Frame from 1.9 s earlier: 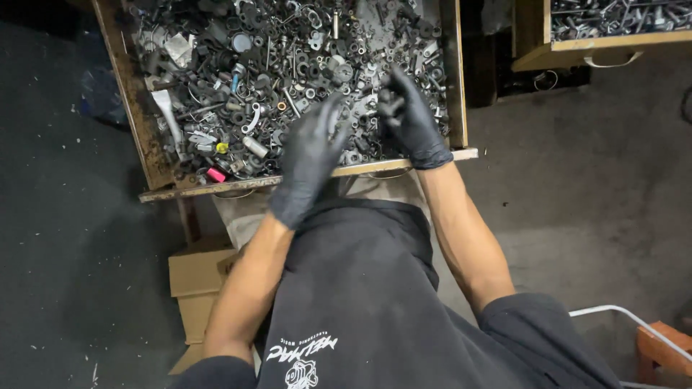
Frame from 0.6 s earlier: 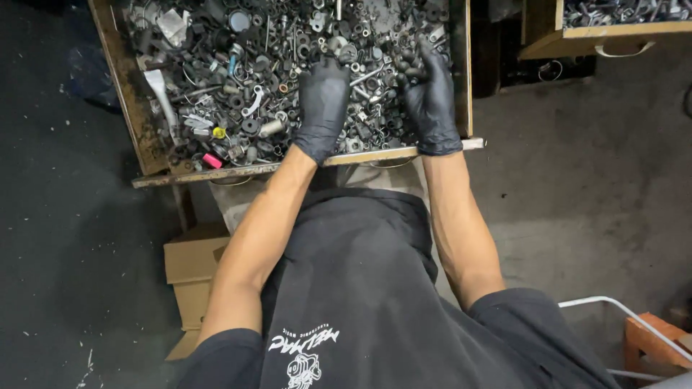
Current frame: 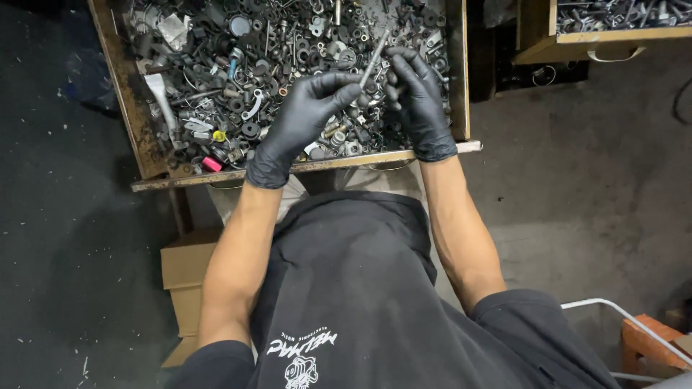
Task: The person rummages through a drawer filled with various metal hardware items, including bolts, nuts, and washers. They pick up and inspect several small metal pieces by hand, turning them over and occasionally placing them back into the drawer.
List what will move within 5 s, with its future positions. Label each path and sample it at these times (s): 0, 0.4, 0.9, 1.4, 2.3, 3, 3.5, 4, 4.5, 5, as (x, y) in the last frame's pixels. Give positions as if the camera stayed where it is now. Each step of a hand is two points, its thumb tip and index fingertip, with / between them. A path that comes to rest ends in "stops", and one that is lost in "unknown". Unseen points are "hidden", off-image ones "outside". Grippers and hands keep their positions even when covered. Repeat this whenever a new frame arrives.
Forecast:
long silver bolt: (374, 58) (389, 68) (404, 78) (394, 77) (383, 103) (389, 98) (382, 98) (386, 108) (378, 98) (413, 115)
left hand: (359, 93)/(367, 82) (385, 118)/(387, 93) (317, 135)/(285, 114) (284, 90)/(281, 90) (360, 89)/(372, 81) (374, 84)/(382, 77) (388, 111)/(395, 103) (370, 80)/(381, 75) (367, 66)/(377, 60) (419, 79)/(420, 90)
right hand: (394, 59)/(387, 54) (396, 67)/(370, 68) (413, 62)/(388, 76) (403, 65)/(375, 80) (387, 84)/(361, 79) (398, 121)/(385, 122) (398, 125)/(389, 128) (406, 121)/(372, 141) (426, 106)/(372, 139) (441, 109)/(412, 116)

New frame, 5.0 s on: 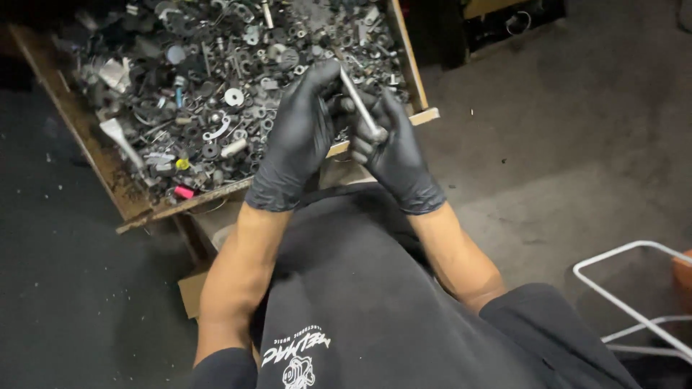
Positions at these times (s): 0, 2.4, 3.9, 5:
left hand: (337, 65)/(345, 75) (301, 128)/(281, 103) (207, 138)/(195, 142) (200, 61)/(207, 60)
right hand: (385, 88)/(357, 102) outside (231, 110)/(226, 105) (276, 81)/(278, 82)

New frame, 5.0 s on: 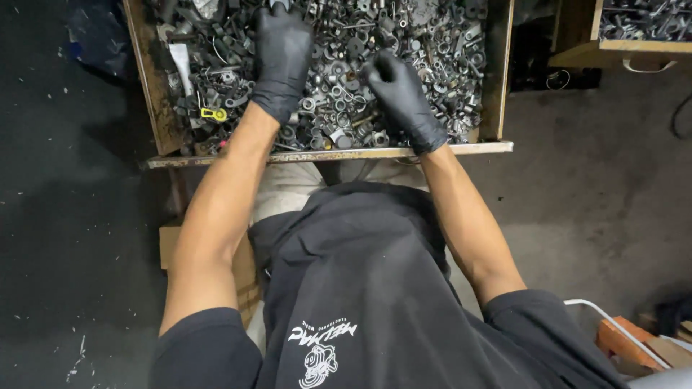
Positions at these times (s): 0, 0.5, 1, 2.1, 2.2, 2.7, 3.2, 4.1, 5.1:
left hand: (276, 16)/(284, 18) (301, 55)/(300, 35) (320, 36)/(322, 25) (336, 79)/(331, 75) (332, 76)/(326, 72) (360, 59)/(356, 28) (321, 37)/(319, 32) (377, 87)/(373, 64) (347, 20)/(345, 9)
right hand: (365, 69)/(364, 69) (368, 73)/(369, 60) (372, 70)/(358, 70) (359, 88)/(352, 47) (368, 74)/(359, 37) (397, 41)/(378, 35) (398, 42)/(384, 51) (394, 34)/(363, 42) (401, 34)/(374, 36)

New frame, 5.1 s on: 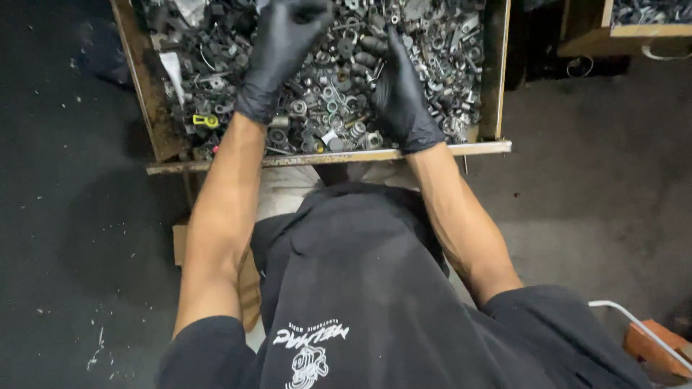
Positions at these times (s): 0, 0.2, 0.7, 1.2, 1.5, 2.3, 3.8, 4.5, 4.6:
handful of small bolts: (377, 70) (376, 51) (393, 66) (383, 74) (382, 75) hidden (394, 75) hidden hidden
left hand: (333, 19)/(331, 7) (359, 18)/outside (287, 34)/(301, 42) (333, 52)/(336, 44) (341, 66)/(342, 56) (314, 25)/(327, 18) (331, 35)/(335, 37) outside outside
right hand: (391, 30)/(365, 33) (392, 23)/(369, 22) (397, 31)/(371, 24) (386, 41)/(363, 42) (391, 40)/(363, 41) (421, 36)/(401, 49) (405, 35)/(375, 31) (416, 36)/(400, 48) (415, 38)/(404, 52)

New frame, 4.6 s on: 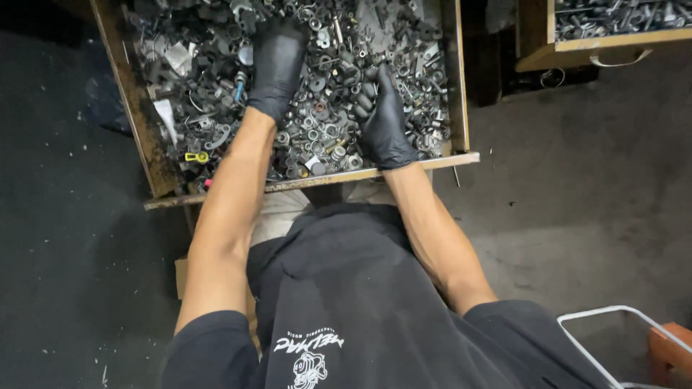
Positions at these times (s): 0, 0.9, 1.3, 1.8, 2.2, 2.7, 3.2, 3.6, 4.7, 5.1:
handful of small bolts: hidden hidden hidden hidden hidden hidden hidden (382, 112) (358, 117) (387, 115)
left hand: (302, 33)/(297, 30) (353, 97)/(323, 66) (395, 127)/(374, 87) (400, 143)/(389, 111) (299, 85)/(309, 85) (308, 73)/(315, 77) (364, 124)/(353, 116) (309, 105)/(311, 99) (330, 97)/(324, 89) (331, 89)/(333, 77)
right hand: (382, 62)/(374, 75) (425, 62)/(410, 76) (439, 71)/(424, 86) (445, 66)/(429, 82) (442, 68)/(425, 82) (433, 68)/(417, 81) (361, 89)/(341, 95) (389, 81)/(380, 85) (370, 82)/(346, 86) (397, 79)/(388, 89)

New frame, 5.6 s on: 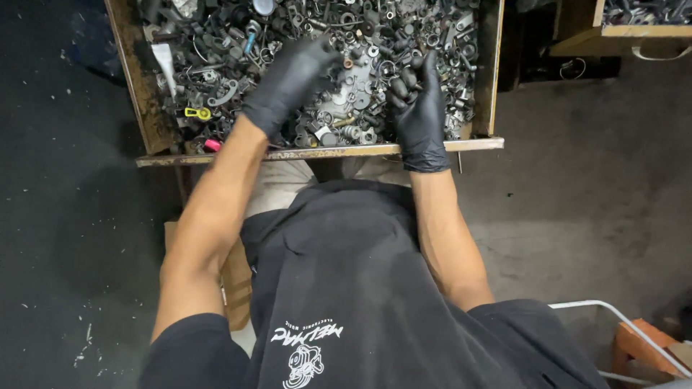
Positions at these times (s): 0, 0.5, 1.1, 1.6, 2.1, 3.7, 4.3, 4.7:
handful of small bolts: (413, 91) (409, 94) (379, 96) (377, 99) hidden hidden hidden hidden
left hand: (338, 66)/(344, 64) (304, 95)/(296, 85) (315, 66)/(324, 72) (364, 79)/(367, 81) (356, 124)/(349, 96) (291, 61)/(294, 65) (307, 71)/(290, 53) (341, 83)/(329, 69)
right hand: (432, 53)/(415, 66) (429, 53)/(411, 65) (393, 57)/(353, 67) (384, 60)/(352, 69) (427, 51)/(407, 67) (423, 54)/(400, 69) (397, 57)/(379, 71) (362, 50)/(332, 74)

